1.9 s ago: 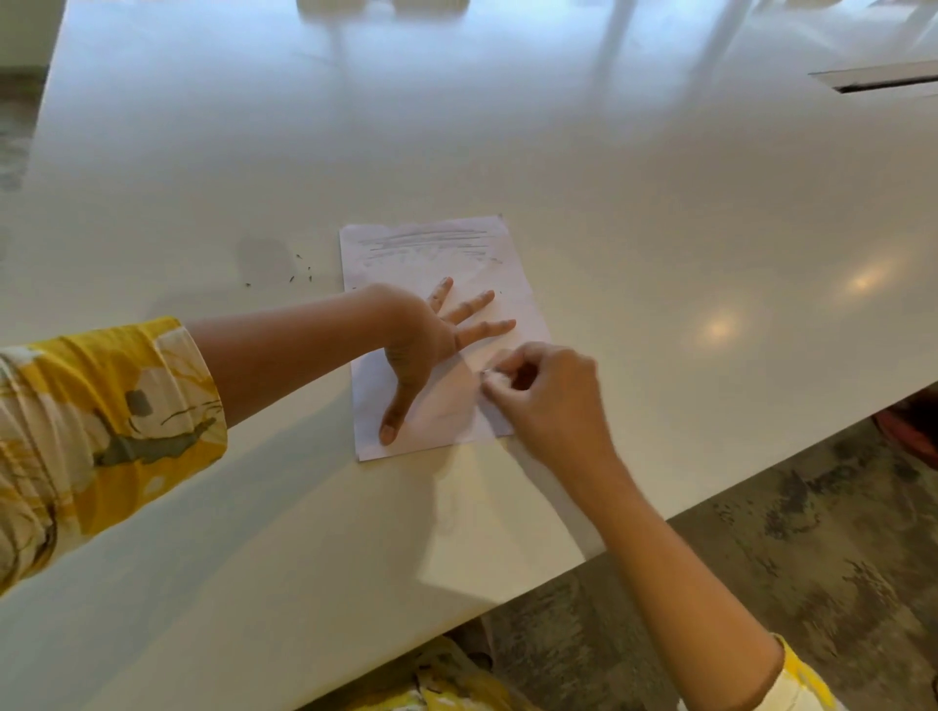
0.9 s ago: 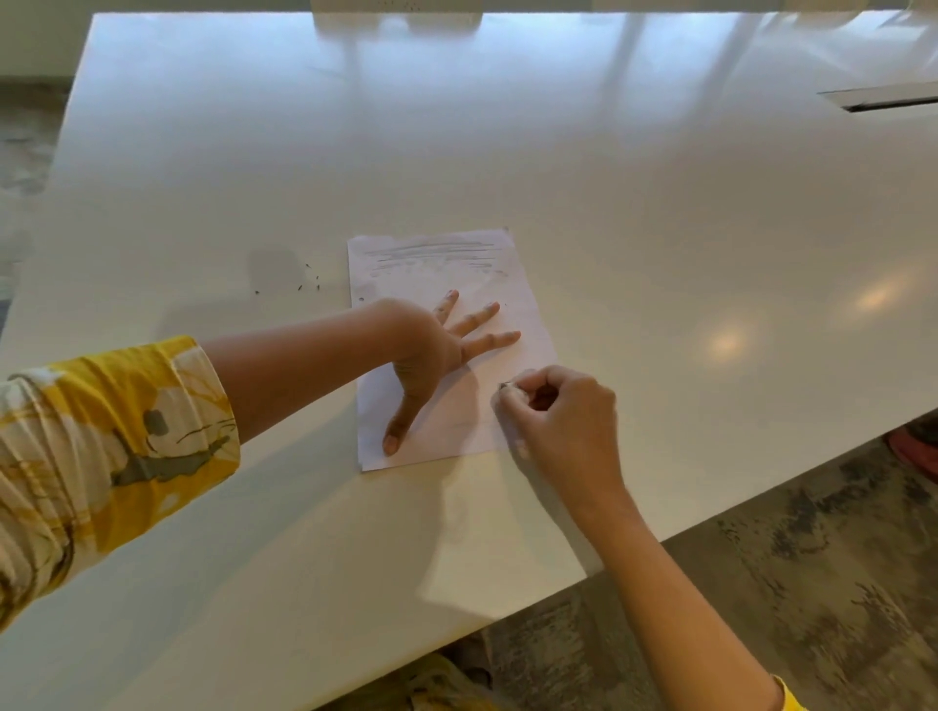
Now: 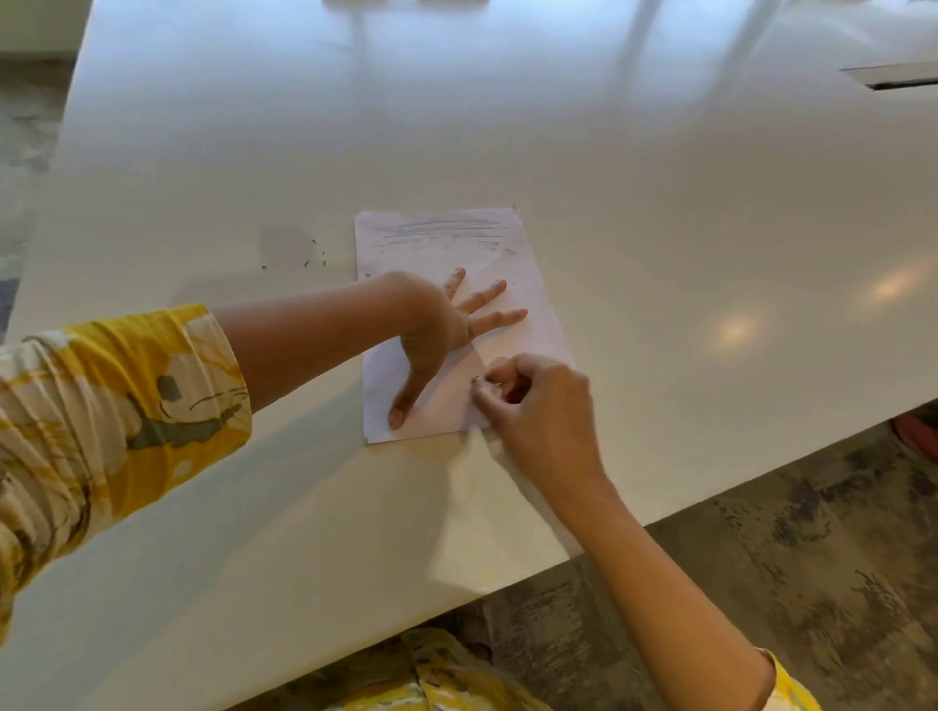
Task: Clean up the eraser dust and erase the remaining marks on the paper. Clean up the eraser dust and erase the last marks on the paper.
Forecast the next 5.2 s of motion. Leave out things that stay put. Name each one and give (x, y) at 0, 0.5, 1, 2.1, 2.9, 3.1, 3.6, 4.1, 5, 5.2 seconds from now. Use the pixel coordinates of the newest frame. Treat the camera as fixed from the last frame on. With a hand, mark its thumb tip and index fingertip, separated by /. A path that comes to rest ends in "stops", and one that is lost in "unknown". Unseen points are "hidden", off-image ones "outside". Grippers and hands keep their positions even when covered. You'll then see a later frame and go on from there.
small white eraser: (478, 383) (469, 388) (493, 387) (489, 397) (591, 386) (563, 370) (568, 370) (568, 361) (558, 342) (525, 315)
left hand: (403, 425)/(517, 300) (403, 426)/(518, 301) (402, 426)/(517, 301) (405, 426)/(521, 300) (409, 429)/(519, 304) (410, 428)/(520, 303) (411, 429)/(519, 304) (410, 428)/(520, 304) (486, 410)/(535, 282) (523, 356)/(535, 290)
right hand: (471, 397)/(472, 403) (468, 394)/(469, 405) (494, 395)/(493, 400) (491, 403)/(492, 410) (599, 385)/(601, 392) (565, 371)/(568, 380) (563, 364)/(566, 373) (571, 357)/(577, 368) (571, 329)/(545, 350) (540, 307)/(510, 330)

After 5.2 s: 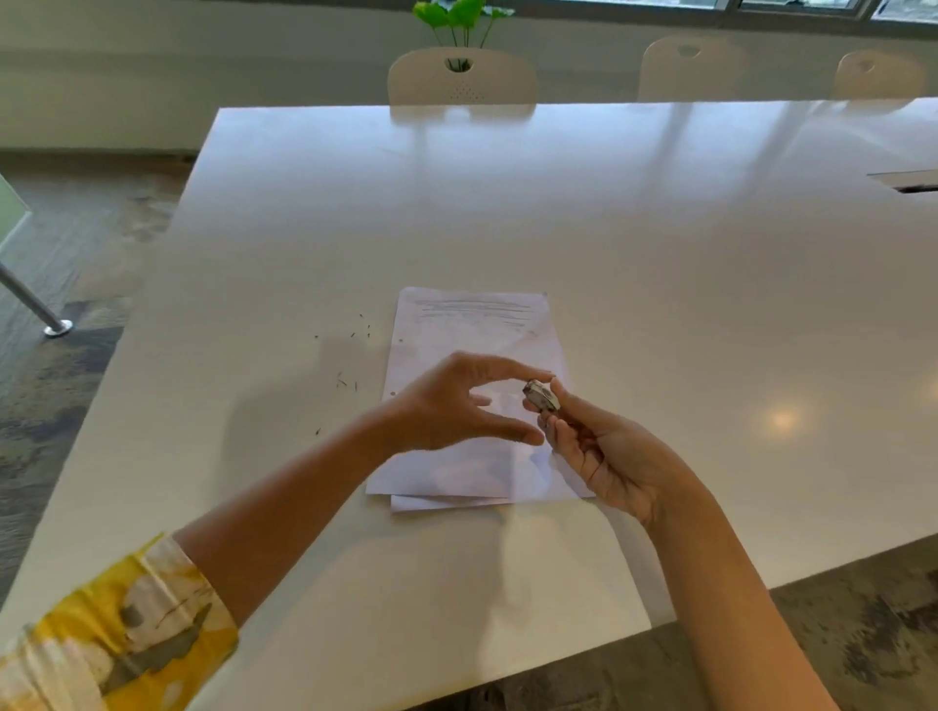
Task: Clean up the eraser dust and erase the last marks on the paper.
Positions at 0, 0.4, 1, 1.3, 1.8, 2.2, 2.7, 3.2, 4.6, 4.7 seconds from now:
small white eraser: (541, 396) (522, 378) (440, 366) (454, 373) (489, 370) (485, 418) (508, 382) (472, 333) (507, 287) (493, 304)
left hand: (537, 434)/(551, 373) (503, 378)/(515, 355) (403, 342)/(401, 338) (329, 355)/(309, 371) (361, 344)/(339, 314) (444, 355)/(423, 308) (498, 372)/(451, 327) (504, 382)/(444, 294) stops
right hand: (555, 389)/(527, 408) (530, 363)/(508, 385) (450, 359)/(440, 374) (463, 365)/(453, 379) (494, 371)/(484, 375) (494, 410)/(482, 405) (516, 372)/(509, 386) (478, 323)/(476, 321) (508, 291)/(505, 294) (498, 306)/(494, 309)

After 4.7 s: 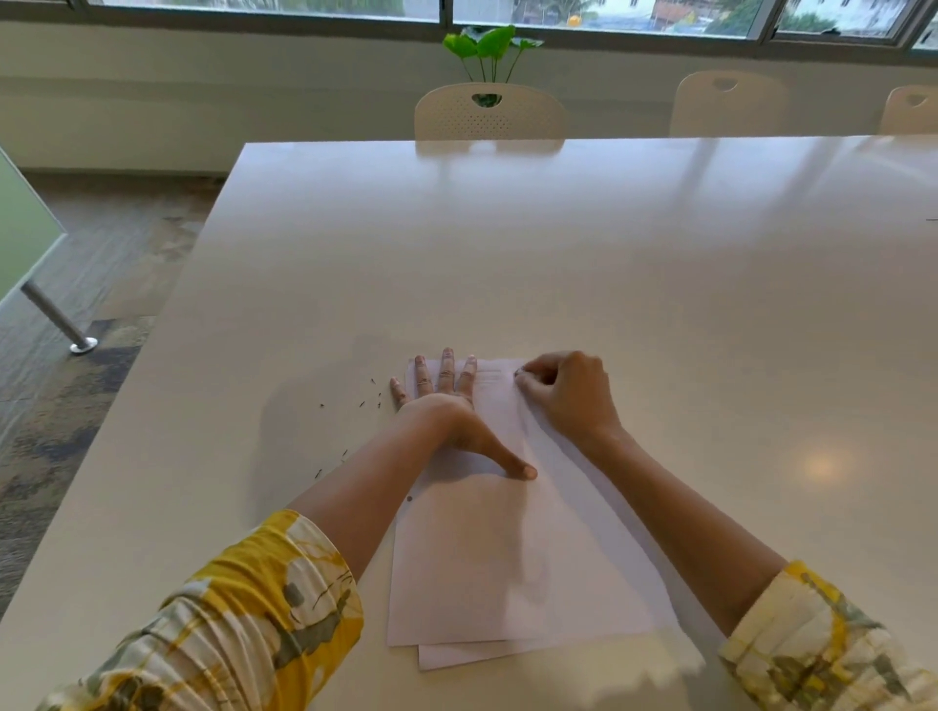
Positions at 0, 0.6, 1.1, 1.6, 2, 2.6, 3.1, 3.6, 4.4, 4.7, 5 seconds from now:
small white eraser: (519, 374) (511, 388) (533, 363) (575, 344) (485, 411) (539, 391) (532, 427) (533, 417) (532, 388) (545, 372) (543, 412)
left hand: (534, 467)/(464, 360) (535, 466)/(466, 359) (537, 468)/(465, 360) (537, 469)/(465, 361) (514, 440)/(468, 358) (558, 474)/(523, 359) (564, 467)/(522, 357) (567, 474)/(523, 355) stops
right hand: (524, 376)/(520, 379) (519, 392)/(515, 394) (539, 365)/(536, 366) (578, 343)/(576, 347) (491, 413)/(494, 419) (541, 391)/(544, 394) (536, 426)/(532, 422) (541, 418)/(535, 411) (538, 386)/(532, 387) (549, 369)/(546, 369) (550, 413)/(545, 409)

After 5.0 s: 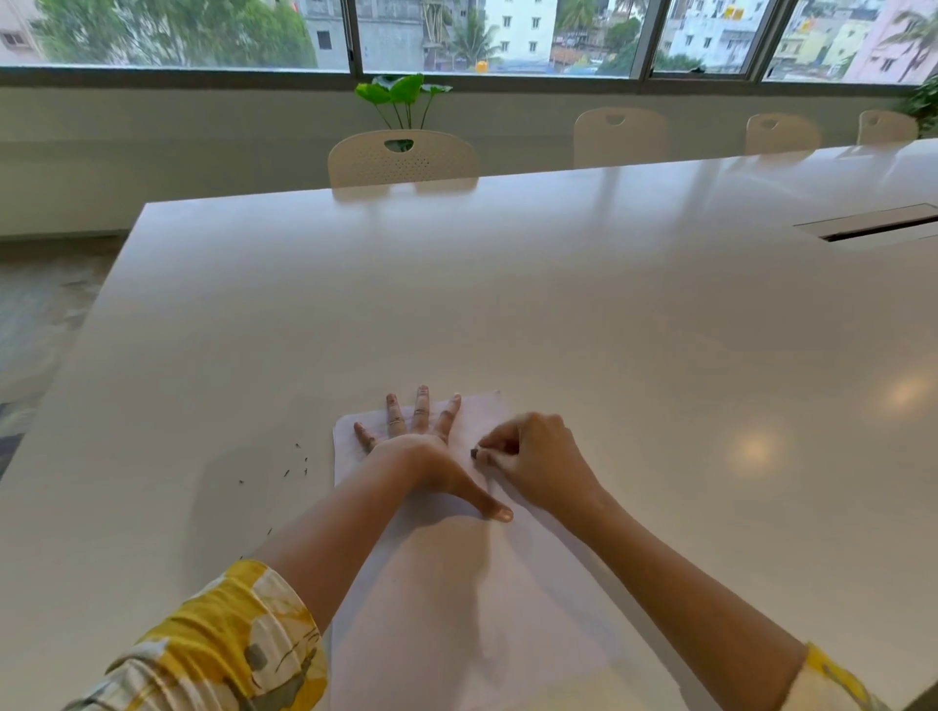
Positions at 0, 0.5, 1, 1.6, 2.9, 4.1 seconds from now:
small white eraser: (476, 453) (480, 427) (483, 431) (501, 444) (524, 445) (418, 494)
left hand: (507, 517)/(454, 396) (506, 516)/(453, 397) (505, 514)/(451, 397) (507, 513)/(452, 398) (526, 483)/(471, 361) (311, 482)/(286, 524)
right hand: (483, 453)/(477, 450) (490, 430)/(482, 432) (494, 430)/(488, 430) (508, 442)/(503, 442) (530, 440)/(519, 442) (426, 490)/(414, 496)

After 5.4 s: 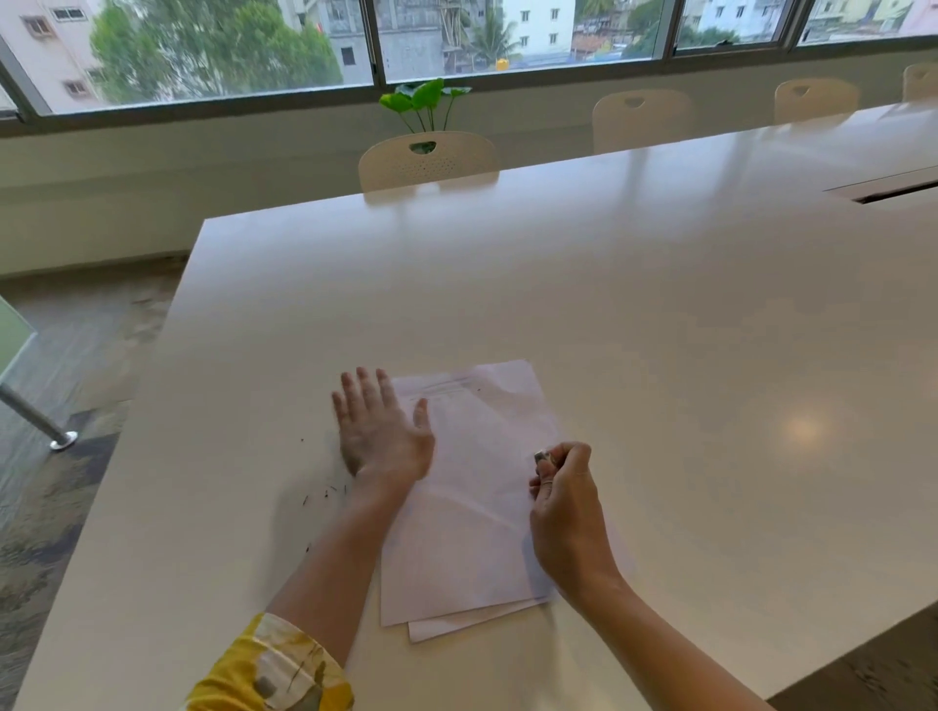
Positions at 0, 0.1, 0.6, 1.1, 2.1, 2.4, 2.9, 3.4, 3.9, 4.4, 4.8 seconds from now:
small white eraser: (542, 459) (542, 458) (545, 455) (576, 447) (559, 452) (551, 452) (535, 462) (530, 462) (413, 420) (409, 410) (400, 412)
left hand: (417, 401)/(372, 370) (479, 413)/(452, 371) (511, 416)/(484, 373) (538, 470)/(528, 413) (539, 461)/(525, 410) (486, 416)/(456, 373) (453, 402)/(421, 365) (422, 436)/(374, 377) (442, 465)/(391, 383) stops
right hand: (553, 470)/(542, 470) (553, 468)/(544, 468) (550, 464)/(546, 464) (580, 452)/(574, 455) (562, 456)/(557, 460) (554, 456)/(552, 461) (545, 463)/(544, 469) (534, 459)/(535, 469) (412, 422)/(413, 414) (416, 410)/(411, 406) (406, 412)/(402, 408)

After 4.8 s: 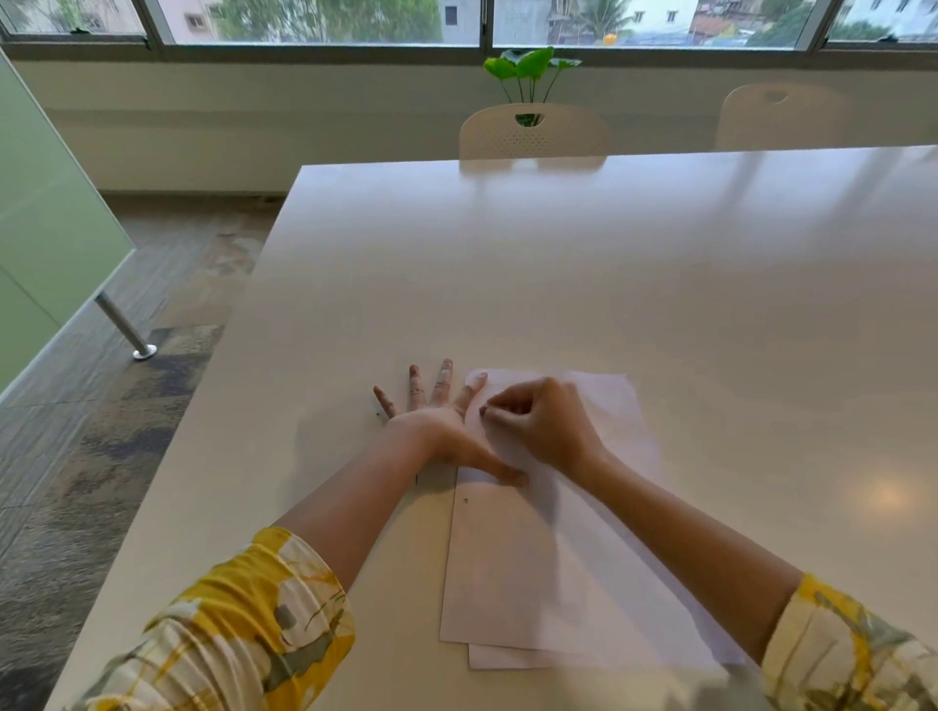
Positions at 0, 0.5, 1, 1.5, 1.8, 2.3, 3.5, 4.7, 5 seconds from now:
small white eraser: (485, 410) (508, 379) (485, 397) (503, 375) (480, 385) (479, 381) (511, 425) (532, 400) (558, 376)
left hand: (525, 476)/(478, 377) (521, 481)/(476, 371) (522, 481)/(475, 371) (520, 481)/(473, 372) (518, 483)/(472, 371) (519, 478)/(469, 370) (564, 493)/(506, 376) stops
right hand: (491, 412)/(487, 407) (508, 379)/(508, 376) (493, 393)/(491, 389) (499, 377)/(498, 375) (491, 378)/(491, 374) (488, 377)/(488, 376) (523, 421)/(521, 415) (531, 409)/(530, 405) (559, 378)/(557, 377)

